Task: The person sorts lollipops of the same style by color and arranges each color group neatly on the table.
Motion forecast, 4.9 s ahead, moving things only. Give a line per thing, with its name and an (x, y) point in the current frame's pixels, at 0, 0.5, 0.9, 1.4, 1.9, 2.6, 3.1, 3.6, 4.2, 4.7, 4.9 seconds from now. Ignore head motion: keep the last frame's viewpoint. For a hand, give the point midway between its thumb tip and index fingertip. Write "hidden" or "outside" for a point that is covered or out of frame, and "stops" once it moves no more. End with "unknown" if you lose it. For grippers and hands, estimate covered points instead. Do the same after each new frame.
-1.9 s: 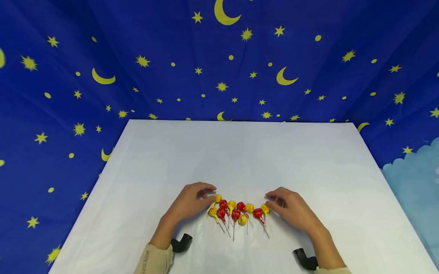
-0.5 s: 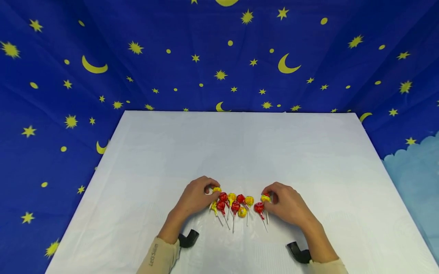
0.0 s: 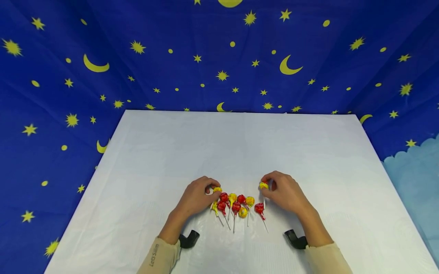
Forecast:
yellow lollipop: (263, 186) (255, 168) (247, 159) (242, 152) (241, 146) stops
right hand: (261, 187) (252, 168) (245, 159) (240, 151) (239, 145) (239, 143) (241, 143) (244, 155) (251, 180) (257, 198) (258, 203)

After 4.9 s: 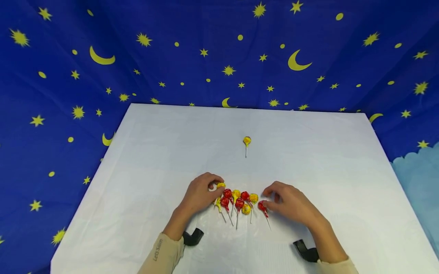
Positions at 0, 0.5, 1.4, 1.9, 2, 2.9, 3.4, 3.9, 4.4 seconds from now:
yellow lollipop: (220, 186) (220, 186) (221, 185) (221, 185) (221, 185) (226, 168) (233, 153) (232, 148) (238, 141)
left hand: (222, 187) (221, 187) (222, 185) (222, 185) (222, 185) (227, 168) (233, 152) (233, 147) (238, 141)

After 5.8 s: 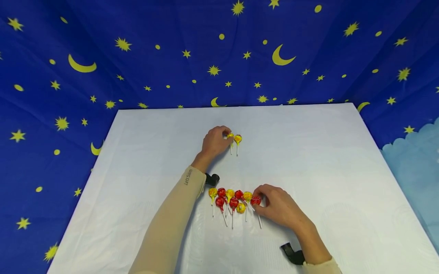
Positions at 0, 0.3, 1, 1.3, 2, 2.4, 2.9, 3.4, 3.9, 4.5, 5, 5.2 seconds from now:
red lollipop: (255, 202) (256, 202) (255, 202) (255, 202) (255, 202) (255, 202) (255, 203) (254, 203) (255, 203) (255, 204) (259, 194) (258, 185)
left hand: (230, 135) (230, 135) (221, 142) (219, 154) (213, 173) (212, 190) stops
right hand: (252, 203) (252, 203) (251, 204) (252, 203) (253, 204) (252, 204) (251, 205) (252, 205) (252, 206) (252, 206) (255, 196) (254, 187)

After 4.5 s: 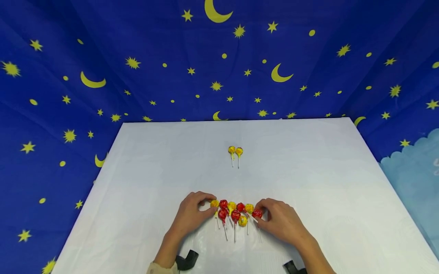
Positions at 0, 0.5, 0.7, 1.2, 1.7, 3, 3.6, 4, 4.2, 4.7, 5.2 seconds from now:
red lollipop: (257, 215) (260, 204) (259, 195) (250, 171) (243, 151) (237, 133) stops
right hand: (254, 217) (257, 207) (256, 197) (248, 172) (241, 152) (237, 132) (236, 133) (235, 133) (235, 132) (238, 130) (239, 137)

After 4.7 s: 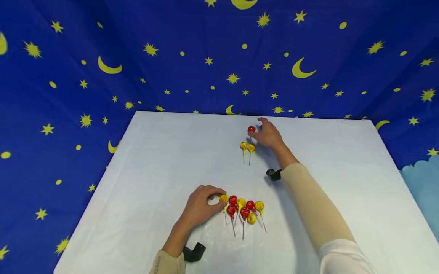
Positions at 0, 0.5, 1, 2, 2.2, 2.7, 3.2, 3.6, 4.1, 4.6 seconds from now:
yellow lollipop: (224, 199) (224, 199) (224, 199) (224, 199) (223, 199) (224, 198) (225, 197) (225, 193) (228, 179) (232, 165)
left hand: (224, 199) (224, 199) (224, 199) (223, 199) (223, 199) (224, 198) (225, 198) (226, 193) (228, 179) (232, 164)
right hand: (252, 126) (253, 133) (253, 151) (256, 196) (256, 202) (255, 206) stops

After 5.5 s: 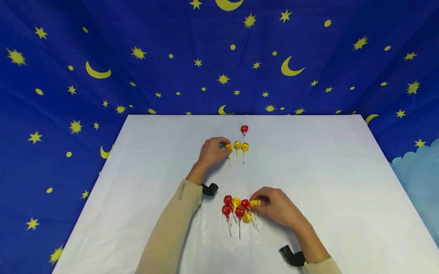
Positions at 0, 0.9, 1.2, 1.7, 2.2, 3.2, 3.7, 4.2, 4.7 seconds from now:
yellow lollipop: (254, 203) (255, 203) (254, 204) (255, 204) (254, 204) (254, 203) (255, 203) (257, 192) (258, 167)
left hand: (229, 147) (230, 144) (227, 144) (222, 156) (220, 179) (225, 209) stops
right hand: (249, 206) (249, 206) (250, 206) (250, 205) (250, 205) (250, 205) (250, 205) (253, 193) (254, 167)

